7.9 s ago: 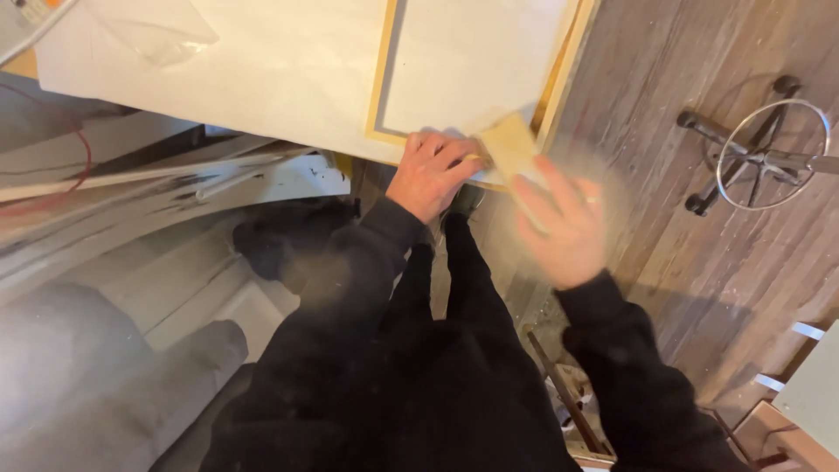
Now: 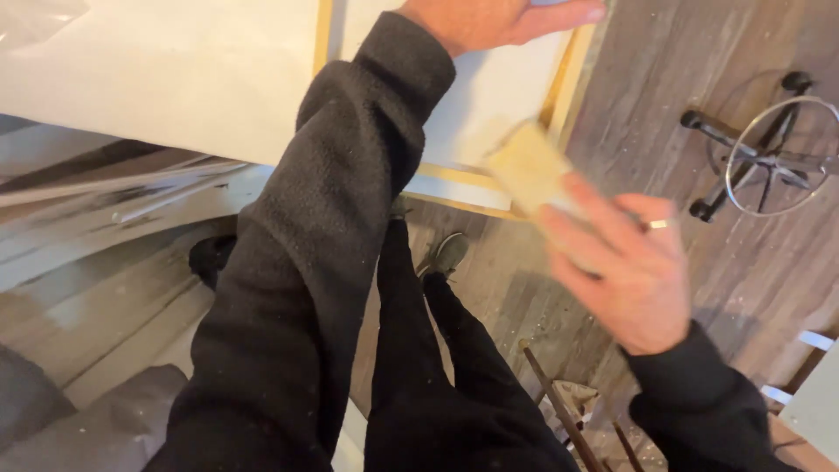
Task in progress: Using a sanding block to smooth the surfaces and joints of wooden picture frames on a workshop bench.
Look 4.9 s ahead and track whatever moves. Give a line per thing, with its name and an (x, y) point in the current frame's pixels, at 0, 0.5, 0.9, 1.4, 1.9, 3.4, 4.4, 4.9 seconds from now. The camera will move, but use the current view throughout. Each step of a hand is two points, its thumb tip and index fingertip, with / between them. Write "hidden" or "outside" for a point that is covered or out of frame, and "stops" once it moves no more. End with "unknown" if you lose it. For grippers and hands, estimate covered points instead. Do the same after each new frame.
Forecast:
long sanding block with yellow sandpaper: (553, 197) (555, 183) (574, 196) (550, 198) (555, 163) (540, 191) (573, 155) (562, 187)
right hand: (564, 239)/(550, 207) (567, 228)/(555, 199) (577, 238)/(562, 212) (563, 244)/(552, 208) (566, 224)/(553, 187) (546, 233)/(539, 200) (557, 218)/(552, 183) (557, 234)/(549, 200)

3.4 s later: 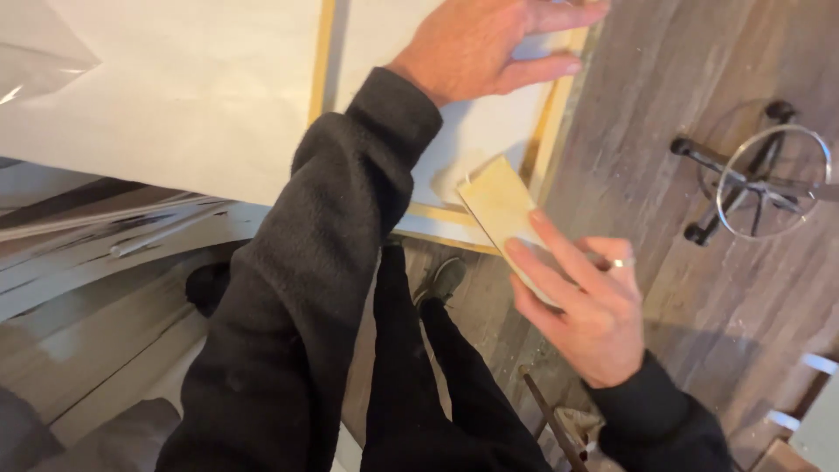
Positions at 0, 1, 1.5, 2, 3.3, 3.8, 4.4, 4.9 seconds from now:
long sanding block with yellow sandpaper: (519, 233) (548, 199) (539, 230) (511, 229) (554, 219) (520, 251) (630, 375) (597, 385)
light wooden picture frame: (443, 108) (444, 118) (437, 109) (442, 109) (445, 120) (429, 114) (418, 141) (415, 125)
left hand: (576, 67)/(597, 10) (571, 69)/(589, 13) (572, 65)/(590, 8) (570, 64)/(588, 8) (569, 67)/(583, 16) (567, 69)/(585, 13) (468, 158)/(489, 122) (485, 278)/(505, 233)
right hand: (528, 272)/(518, 243) (537, 258)/(530, 227) (538, 274)/(527, 244) (527, 272)/(513, 244) (551, 271)/(538, 242) (541, 285)/(523, 262) (625, 414)/(629, 389) (598, 421)/(600, 396)

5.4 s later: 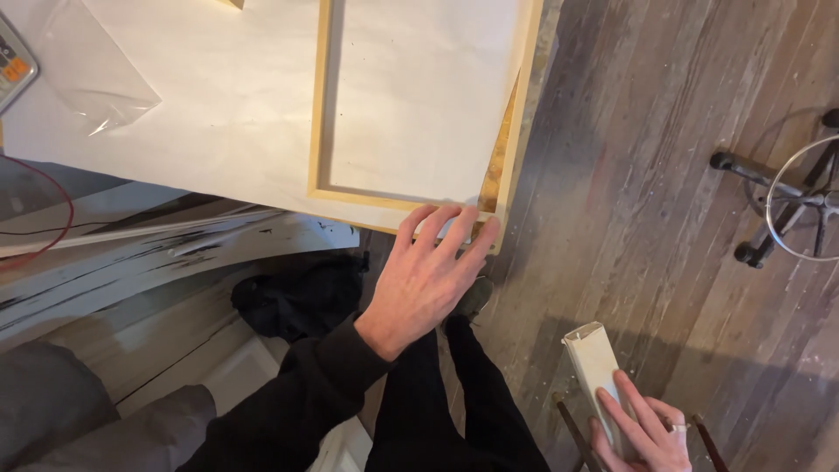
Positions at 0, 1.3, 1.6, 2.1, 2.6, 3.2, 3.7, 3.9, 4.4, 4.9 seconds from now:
long sanding block with yellow sandpaper: (603, 387) (615, 380) (638, 287) (536, 213) (512, 210) (510, 208) (523, 185) (556, 187) (507, 211) (521, 177)
light wooden picture frame: (419, 98) (422, 140) (433, 140) (425, 150) (437, 140) (435, 132) (440, 140) (443, 132) (433, 128) (436, 132)
left hand: (476, 251)/(491, 216) (485, 255)/(490, 223) (479, 259)/(473, 213) (463, 218)/(467, 209) (464, 219)/(470, 208) (462, 217)/(467, 206) stops
right hand: (602, 427)/(604, 396) (610, 420)/(615, 392) (613, 333)/(630, 302) (530, 253)/(523, 224) (519, 249)/(504, 217) (520, 246)/(507, 217) (521, 229)/(512, 197) (540, 230)/(527, 200) (515, 247)/(499, 216) (512, 216)/(508, 183)

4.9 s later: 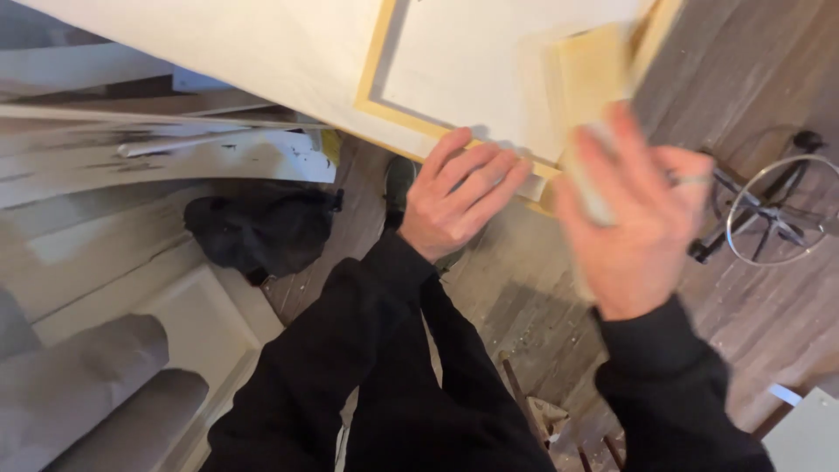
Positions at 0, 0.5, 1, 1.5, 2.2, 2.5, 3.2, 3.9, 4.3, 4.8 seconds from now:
long sanding block with yellow sandpaper: (599, 142) (621, 176) (573, 176) (623, 147) (588, 164) (583, 161) (583, 189) (631, 160) (592, 153) (625, 176)
right hand: (574, 185)/(584, 146) (588, 213)/(593, 178) (570, 208)/(571, 171) (597, 194)/(604, 159) (581, 207)/(579, 173) (575, 205)/(575, 173) (587, 230)/(579, 195) (596, 198)/(601, 165) (575, 192)/(582, 155) (595, 218)/(596, 188)

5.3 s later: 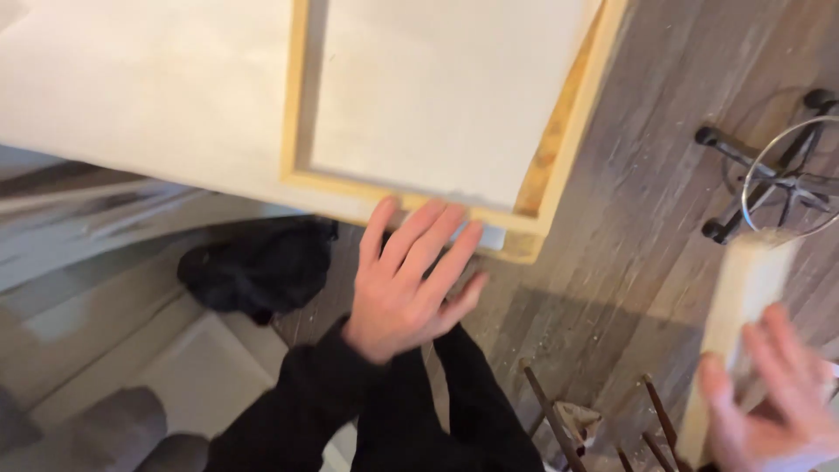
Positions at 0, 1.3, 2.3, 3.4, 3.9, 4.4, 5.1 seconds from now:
long sanding block with yellow sandpaper: (737, 334) (661, 353) (687, 317) (627, 190) (581, 205) (564, 193) (618, 184)
light wooden picture frame: (443, 102) outside (417, 100) (421, 101) (419, 94) (422, 97) (426, 91)
left hand: (478, 261)/(477, 221) outside (506, 218)/(567, 204) (494, 202)/(512, 191) stops
right hand: (707, 367)/(748, 331) (632, 389)/(666, 363) (719, 346)/(716, 292) (600, 243)/(597, 209) (583, 250)/(574, 217) (571, 239)/(562, 210) (597, 242)/(594, 206)

